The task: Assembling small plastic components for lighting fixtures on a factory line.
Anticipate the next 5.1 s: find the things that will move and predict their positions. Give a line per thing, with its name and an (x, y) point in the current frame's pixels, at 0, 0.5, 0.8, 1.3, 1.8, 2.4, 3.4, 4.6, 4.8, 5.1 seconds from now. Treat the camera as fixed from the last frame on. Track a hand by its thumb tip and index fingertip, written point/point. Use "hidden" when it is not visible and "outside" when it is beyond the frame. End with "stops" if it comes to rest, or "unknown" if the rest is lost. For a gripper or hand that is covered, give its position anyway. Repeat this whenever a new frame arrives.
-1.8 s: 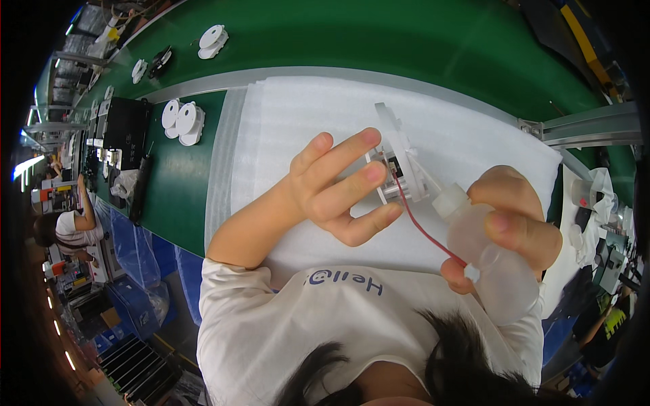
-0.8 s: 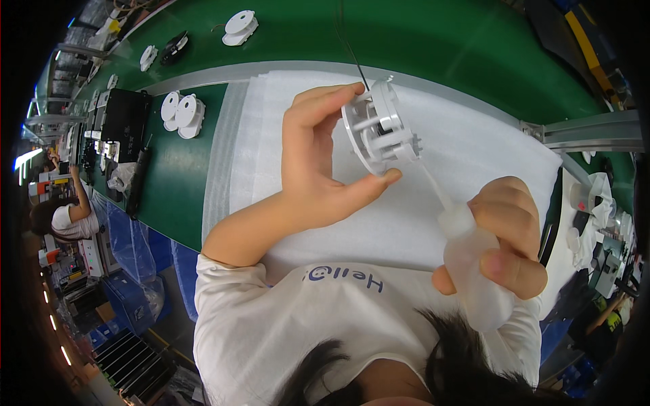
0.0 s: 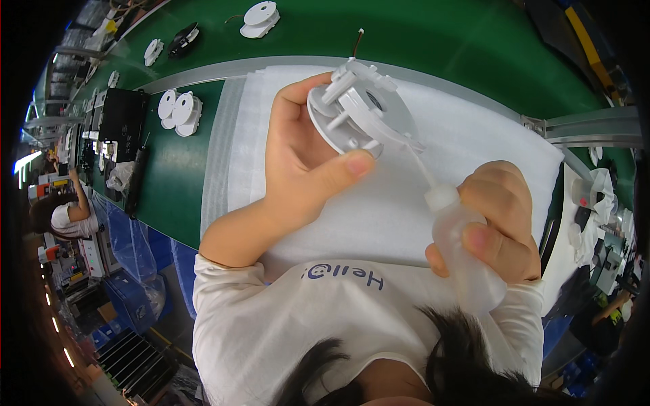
translucent squeeze bottle: (465, 252) (478, 229) (444, 107) (438, 108) (439, 105) (461, 102) (491, 249) (449, 258) (450, 251) (449, 246)
white plastic wired assembly: (357, 112) (325, 78) (311, 34) (402, 16) stops
white plastic wired assembly: (259, 19) (259, 19) (259, 19) (259, 19) outside (219, 29) (393, 142) (347, 96) (346, 98) (340, 104)
left hand: (374, 167)/(330, 79) (326, 121)/(329, 67) (340, 48)/(312, 31) (413, 19)/(375, 2) (347, 15)/(317, 7) (320, 53)/(266, 27) (387, 169)/(400, 192) (369, 154)/(323, 79) (371, 160)/(321, 76) (372, 174)/(325, 84)
right hand: (422, 248)/(469, 234) (433, 238)/(478, 198) (460, 92)/(430, 100) (456, 90)/(424, 103) (459, 89)/(428, 98) (486, 87)/(449, 91) (439, 293)/(509, 223) (405, 271)/(459, 253) (403, 265)/(458, 245) (403, 258)/(458, 236)

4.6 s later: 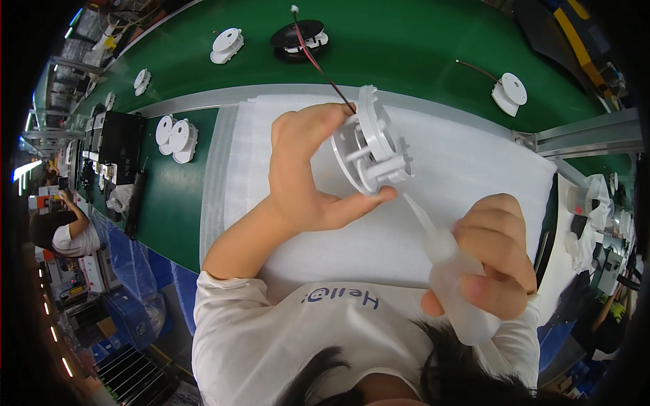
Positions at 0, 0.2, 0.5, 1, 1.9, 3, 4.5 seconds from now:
translucent squeeze bottle: (459, 284) (460, 278) (460, 274) (457, 268) (419, 126) (432, 131) (434, 274)
white plastic wired assembly: (371, 142) (370, 144) (364, 149) (337, 124) (220, 53) (421, 38) (421, 38)
white plastic wired assembly: (226, 46) (226, 46) (226, 46) (226, 46) (226, 46) (265, 105) (332, 172)
left hand: (378, 185)/(341, 118) (381, 192)/(336, 113) (383, 207)/(338, 119) (336, 176)/(321, 99) (243, 50)/(222, 51) (312, 125)/(260, 92) (348, 203)/(350, 213)
right hand: (418, 297)/(469, 281) (417, 292)/(469, 274) (416, 286)/(469, 266) (417, 268)/(462, 255) (434, 110)/(403, 129) (453, 119)/(411, 124) (388, 286)/(431, 248)

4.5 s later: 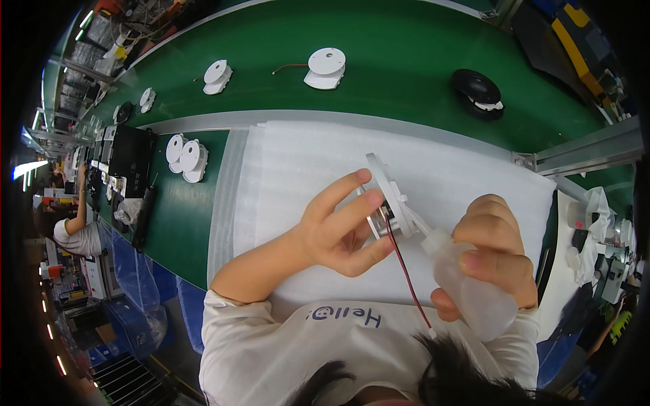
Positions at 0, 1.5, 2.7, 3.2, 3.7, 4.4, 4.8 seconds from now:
translucent squeeze bottle: (470, 285) (443, 284) (445, 143) (440, 143) (478, 157) (466, 288) (463, 285)
white plastic wired assembly: (387, 201) (345, 177) (371, 74) stops
white plastic wired assembly: (216, 76) (216, 76) (216, 76) (305, 65) (265, 61) (381, 187) (380, 191)
left hand: (381, 226)/(391, 236) (348, 223)/(325, 145) (343, 48)/(306, 48) (316, 64)/(295, 63) (296, 90)/(237, 61) (376, 221)/(382, 232) (377, 226)/(383, 238)
right hand: (426, 299)/(473, 264) (407, 281)/(440, 268) (458, 126)/(433, 136) (450, 129)/(427, 137) (479, 159)/(456, 136) (422, 298)/(461, 273) (419, 292)/(462, 266)

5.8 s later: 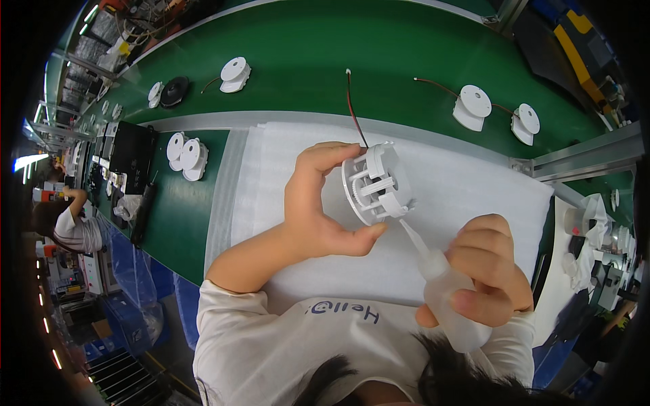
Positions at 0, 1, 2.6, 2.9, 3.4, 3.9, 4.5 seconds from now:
translucent squeeze bottle: (453, 302) (452, 292) (432, 147) (434, 145) (438, 145) (450, 151) (467, 291)
white plastic wired assembly: (376, 184) (365, 176) (548, 140) stops
white plastic wired assembly: (235, 74) (235, 74) (322, 77) (319, 56) (315, 126) (319, 136) (372, 196)
left hand: (376, 227)/(353, 153) (361, 208)/(351, 149) (339, 58)/(311, 59) (334, 66)/(310, 55) (336, 147)/(304, 107) (345, 164)/(310, 125) (368, 205)/(377, 242)
right hand: (414, 310)/(457, 299) (416, 294)/(449, 281) (440, 132)/(420, 140) (444, 131)/(424, 139) (449, 128)/(427, 135) (467, 136)/(439, 140) (427, 305)/(465, 265)

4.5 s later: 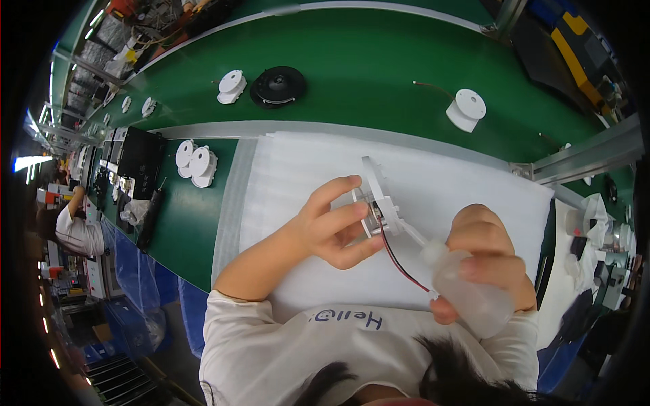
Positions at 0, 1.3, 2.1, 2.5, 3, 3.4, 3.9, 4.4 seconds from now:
translucent squeeze bottle: (468, 289) (440, 290) (440, 281) (437, 274) (462, 227) (420, 159) (421, 168) (486, 283)
white plastic wired assembly: (376, 201) (357, 190) (351, 191) (337, 179) (309, 126) (260, 95) (275, 91) (275, 91)
white plastic wired assembly: (232, 86) (232, 86) (232, 86) (232, 86) (232, 86) (232, 86) (352, 81) (358, 171)
left hand: (373, 211)/(382, 245) (371, 221)/(361, 212) (371, 241)/(340, 171) (328, 196)/(335, 159) (304, 149)/(287, 109) (269, 85)/(243, 86) (367, 84)/(336, 77) (363, 185)/(345, 162)
right hand: (430, 306)/(466, 263) (405, 292)/(433, 272) (403, 286)/(436, 267) (405, 274)/(434, 256) (437, 268)/(447, 215) (425, 158)/(403, 158) (427, 163)/(403, 169) (456, 317)/(483, 261)

